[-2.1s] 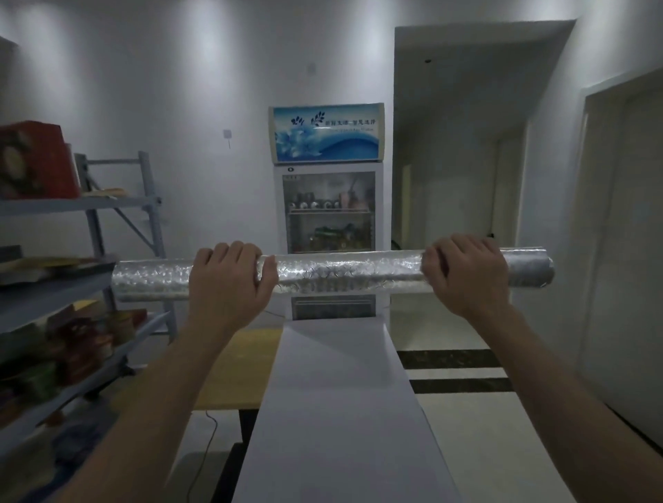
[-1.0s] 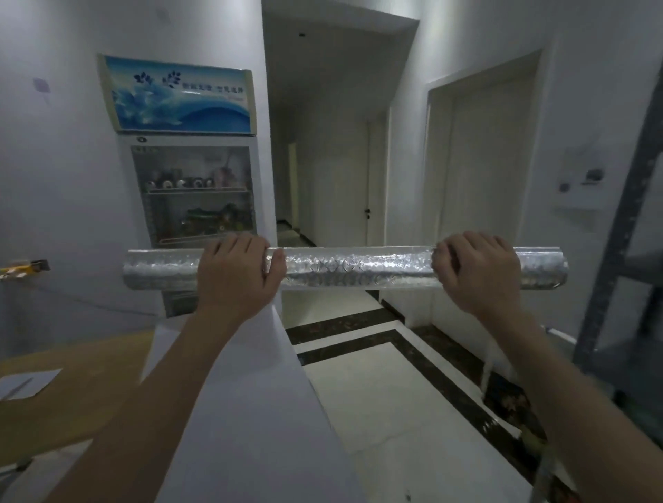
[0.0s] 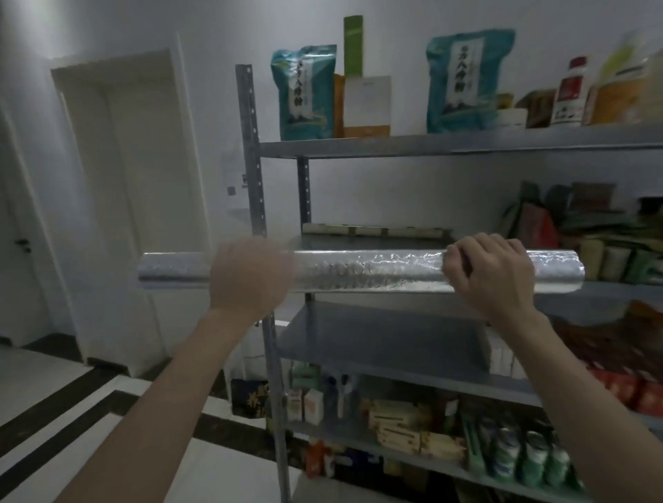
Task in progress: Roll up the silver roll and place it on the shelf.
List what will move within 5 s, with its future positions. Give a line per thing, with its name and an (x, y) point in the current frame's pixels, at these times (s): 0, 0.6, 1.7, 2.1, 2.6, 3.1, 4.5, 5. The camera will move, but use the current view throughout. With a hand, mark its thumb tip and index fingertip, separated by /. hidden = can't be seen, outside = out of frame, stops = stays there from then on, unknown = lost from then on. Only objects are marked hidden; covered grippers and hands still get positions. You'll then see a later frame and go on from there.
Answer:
silver foil roll: (360, 271) (361, 237) (374, 219) (371, 230) (372, 235) stops
left hand: (284, 251)/(268, 261) (309, 218)/(300, 229) (343, 205)/(334, 215) (344, 215)/(336, 225) (346, 222)/(338, 231) (346, 222)/(337, 228) (345, 218)/(342, 218) (335, 216)/(333, 215)
right hand: (461, 239)/(464, 257) (427, 218)/(433, 231) (415, 205)/(422, 216) (407, 221)/(413, 228) (404, 225)/(412, 233) (403, 225)/(410, 229) (388, 218)/(397, 219) (371, 216)/(381, 216)

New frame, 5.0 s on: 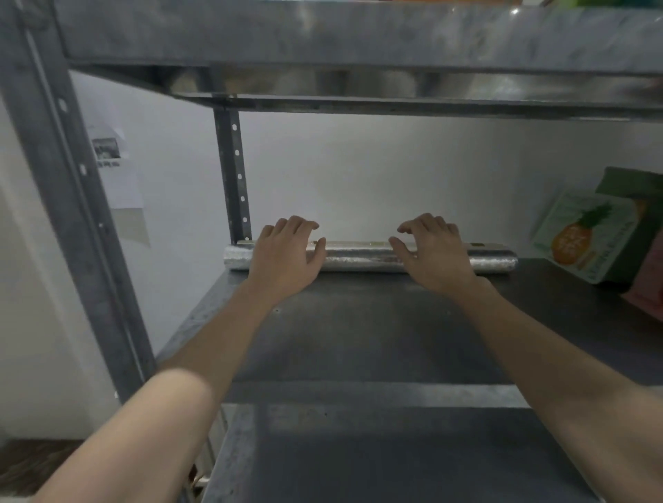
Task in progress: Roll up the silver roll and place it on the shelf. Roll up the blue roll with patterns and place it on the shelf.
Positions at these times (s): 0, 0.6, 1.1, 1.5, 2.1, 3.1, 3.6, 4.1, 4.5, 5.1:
left hand: (320, 243)/(310, 236) (359, 338)/(337, 314) outside/(304, 474) unknown
right hand: (395, 240)/(407, 236) (473, 314)/(471, 297) (593, 456)/(543, 385) unknown

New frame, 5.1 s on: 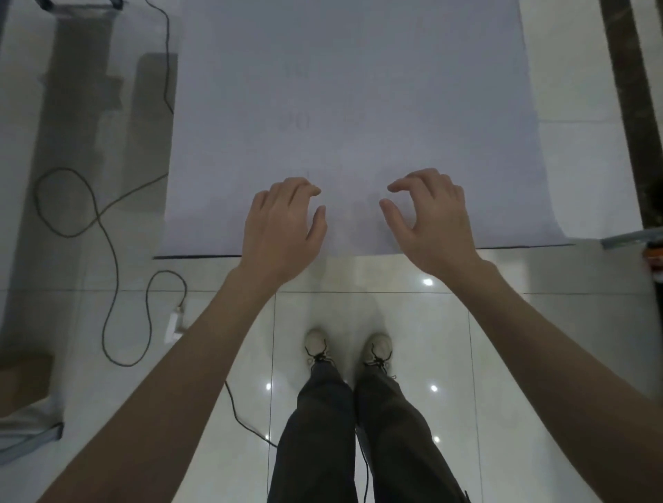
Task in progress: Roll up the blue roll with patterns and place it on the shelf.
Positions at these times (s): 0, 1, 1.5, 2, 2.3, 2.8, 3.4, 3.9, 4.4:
blue patterned wallpaper sheet with pale backing: (352, 104) (352, 104) (356, 138) (355, 171) (359, 198) (363, 210) (361, 201) (359, 190) (360, 188)
left hand: (316, 207)/(309, 192) (342, 247)/(326, 241) (336, 258)/(330, 236) (316, 222)/(316, 226) (324, 222)/(318, 207) (327, 202)/(316, 194) (318, 200)/(314, 182) (316, 170)/(308, 164) (303, 181)/(285, 168)
right hand: (388, 200)/(397, 189) (412, 241)/(403, 256) (393, 244)/(395, 252) (398, 210)/(397, 218) (397, 196)/(394, 206) (407, 219)/(410, 199) (424, 188)/(430, 181) (432, 194)/(437, 171) (436, 170)/(450, 172)

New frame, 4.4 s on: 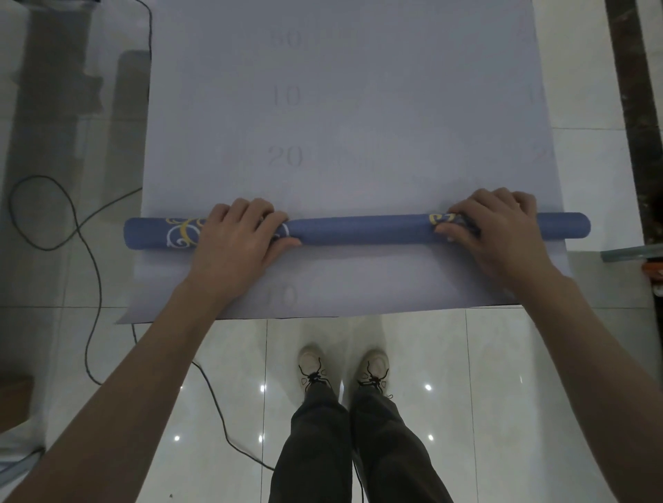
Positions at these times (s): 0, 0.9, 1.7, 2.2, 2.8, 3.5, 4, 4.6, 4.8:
blue patterned wallpaper sheet with pale backing: (357, 230) (355, 226) (354, 215) (354, 213) (355, 212) (355, 210) stops
left hand: (293, 228)/(273, 209) (293, 222)/(276, 208) (295, 211)/(275, 190) (294, 211)/(275, 184) (293, 212)/(273, 185) (295, 205)/(268, 184) (294, 198)/(268, 180) (298, 196)/(269, 176) (293, 202)/(268, 174)
right hand: (444, 216)/(457, 212) (434, 226)/(451, 209) (427, 220)/(450, 190) (431, 212)/(451, 187) (424, 223)/(447, 189) (424, 215)/(449, 184) (422, 203)/(452, 181) stops

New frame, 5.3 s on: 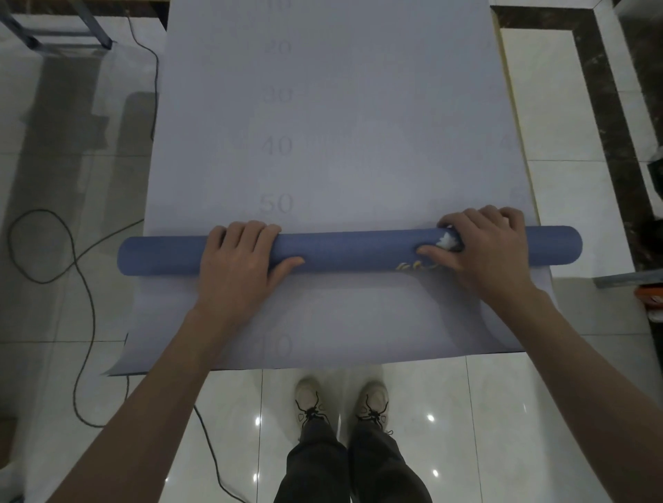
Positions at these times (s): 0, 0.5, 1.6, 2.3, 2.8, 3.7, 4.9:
blue patterned wallpaper sheet with pale backing: (350, 251) (343, 252) (346, 255) (341, 259) stops
left hand: (295, 247)/(265, 228) (292, 236)/(260, 233) (291, 234)/(268, 229) (291, 242)/(264, 236) (287, 237)/(264, 233) (289, 243)/(263, 232) (283, 241)/(262, 235)
right hand: (423, 235)/(452, 222) (424, 239)/(451, 228) (416, 245)/(440, 231) (409, 235)/(434, 232) (411, 238)/(436, 237) (411, 230)/(435, 227) (410, 230)/(436, 239)

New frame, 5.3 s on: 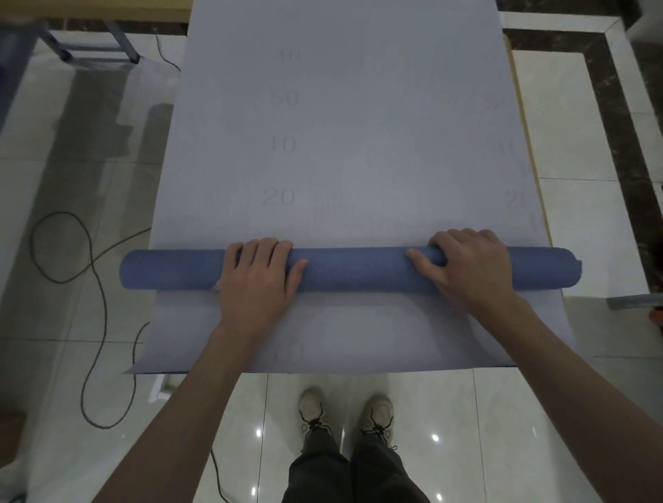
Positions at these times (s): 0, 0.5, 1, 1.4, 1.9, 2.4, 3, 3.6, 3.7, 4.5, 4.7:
left hand: (295, 250)/(276, 243) (301, 245)/(279, 243) (301, 253)/(277, 241) (299, 255)/(273, 244) (298, 237)/(274, 238) (298, 240)/(274, 232) (299, 237)/(273, 238) (298, 241)/(276, 237) (298, 235)/(276, 237) (292, 240)/(276, 237) (293, 230)/(274, 242)
right hand: (414, 244)/(442, 249) (416, 259)/(442, 251) (420, 243)/(448, 254) (421, 243)/(446, 252) (414, 253)/(443, 247) (417, 240)/(446, 244) (417, 247)/(442, 243) (425, 239)/(444, 245) (428, 247)/(446, 247) (433, 238)/(452, 252) (432, 248)/(448, 246)

